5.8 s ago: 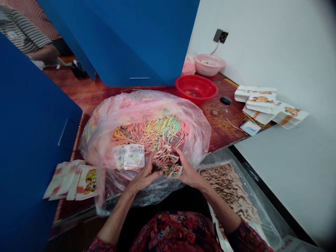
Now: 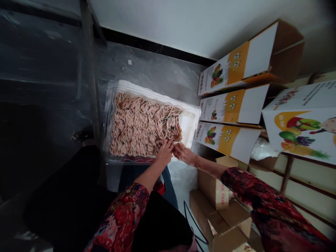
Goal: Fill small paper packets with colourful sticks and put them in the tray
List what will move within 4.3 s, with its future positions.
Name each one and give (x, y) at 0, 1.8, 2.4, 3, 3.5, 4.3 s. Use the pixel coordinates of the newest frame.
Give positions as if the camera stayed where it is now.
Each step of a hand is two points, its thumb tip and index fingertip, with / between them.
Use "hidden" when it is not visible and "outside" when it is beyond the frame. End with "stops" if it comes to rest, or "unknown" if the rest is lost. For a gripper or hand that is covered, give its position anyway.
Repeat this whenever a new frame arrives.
bundle of filled paper packets: (175, 148) (180, 146) (182, 149) (179, 141) (180, 146) (179, 149)
left hand: (173, 155)/(175, 149) (172, 156)/(178, 150) (176, 155)/(182, 150) (176, 159)/(181, 151) (170, 157)/(178, 150) (158, 159)/(160, 151)

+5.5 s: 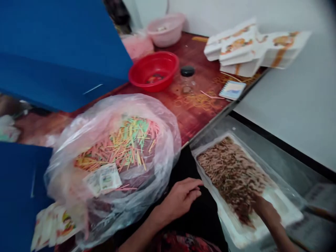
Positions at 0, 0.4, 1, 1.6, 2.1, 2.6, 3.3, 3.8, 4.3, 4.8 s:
small white printed packet: hidden hidden (101, 184) (94, 189) (110, 182) (112, 182) (110, 180) (102, 178) (109, 150) (94, 163)
small bunch of pink sticks: hidden hidden hidden hidden hidden hidden hidden hidden (123, 161) (125, 148)
left hand: (198, 193)/(205, 186) (97, 186)/(95, 182) (88, 187)/(94, 188) (89, 189)/(99, 184) (108, 178)/(114, 182) (109, 175)/(115, 180) (102, 178)/(112, 178) (94, 177)/(105, 179) (107, 145)/(117, 145) (88, 161)/(96, 158)
right hand: (249, 192)/(252, 199) (159, 165)/(160, 165) (135, 161)/(137, 161) (104, 174)/(106, 172) (111, 171)/(121, 176) (112, 166)/(123, 171) (149, 127)/(154, 123) (147, 134)/(148, 133) (106, 159)/(116, 162) (123, 145)/(123, 142)

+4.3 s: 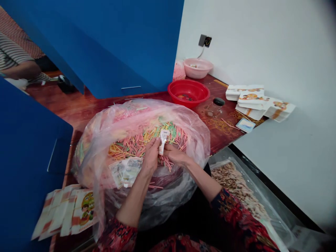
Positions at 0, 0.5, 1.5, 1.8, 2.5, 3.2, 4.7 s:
small white printed packet: (163, 141) (145, 149) (165, 163) (165, 164) (164, 166) (160, 159) (173, 167)
small bunch of pink sticks: (167, 155) (171, 144) (170, 147) (171, 148) (168, 154) (158, 164) (172, 170)
left hand: (162, 137)/(164, 140) (143, 145)/(144, 146) (160, 161)/(162, 159) (161, 162)/(162, 160) (160, 162)/(160, 159) (157, 158)/(156, 154) (125, 165)/(123, 166)
right hand: (153, 148)/(158, 155) (171, 141)/(169, 138) (170, 138)/(172, 138) (172, 138)/(174, 138) (169, 145)/(169, 145) (163, 152)/(163, 152) (174, 158)/(174, 157)

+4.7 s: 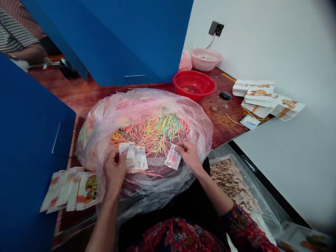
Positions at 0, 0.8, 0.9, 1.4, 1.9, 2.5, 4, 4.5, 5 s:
small white printed packet: (127, 152) (158, 158) (159, 159) (147, 149) (148, 150) (148, 151) (137, 142) (136, 142) (141, 147)
small bunch of pink sticks: hidden hidden hidden hidden hidden hidden hidden (172, 132) (159, 143)
left hand: (127, 152)/(125, 153) (157, 152)/(158, 155) (156, 151)/(158, 155) (144, 144)/(145, 146) (146, 145)/(147, 147) (146, 146)/(146, 149) (135, 141)/(139, 140) (133, 141)/(138, 141) (140, 144)/(141, 147)
right hand: (175, 148)/(175, 147) (161, 148)/(167, 154) (161, 146)/(169, 153) (196, 119)/(192, 110) (188, 125)/(190, 122) (192, 124)/(191, 123) (174, 137)/(172, 137) (169, 127)/(171, 130) (155, 134)/(160, 136)

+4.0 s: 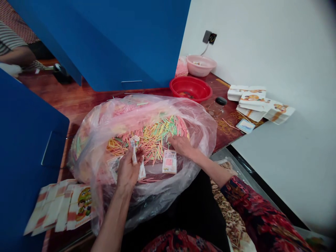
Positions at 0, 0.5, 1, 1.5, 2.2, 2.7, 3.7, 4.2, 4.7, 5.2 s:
small white printed packet: (170, 162) (170, 162) (170, 162) (170, 162) (170, 162) (170, 162) (170, 162) (170, 164) (171, 150) (166, 152)
small white printed packet: (134, 150) (134, 150) (139, 157) (154, 164) (153, 160) (153, 163) (158, 162) (159, 168) (164, 166) (160, 173)
small bunch of pink sticks: (169, 162) (169, 162) (169, 162) (169, 162) (169, 162) (169, 162) (169, 162) (169, 163) (171, 150) (167, 152)
small bunch of pink sticks: hidden (171, 139) (158, 151) (155, 145) (152, 157) (154, 163) (158, 163) (158, 169) (163, 168) (162, 170)
left hand: (132, 149)/(137, 148) (131, 150)/(136, 149) (138, 153)/(139, 156) (150, 159)/(150, 156) (150, 156)/(151, 152) (151, 156)/(151, 152) (157, 158)/(157, 155) (158, 165)/(157, 164) (160, 164)/(160, 157) (166, 152)/(166, 150)
right hand: (173, 143)/(170, 143) (168, 133)/(170, 137) (154, 142)/(158, 144) (158, 134)/(158, 136) (152, 143)/(151, 139) (148, 149)/(146, 145) (165, 143)/(165, 150) (172, 155)/(172, 153) (178, 144)/(179, 145) (174, 140)/(176, 143)

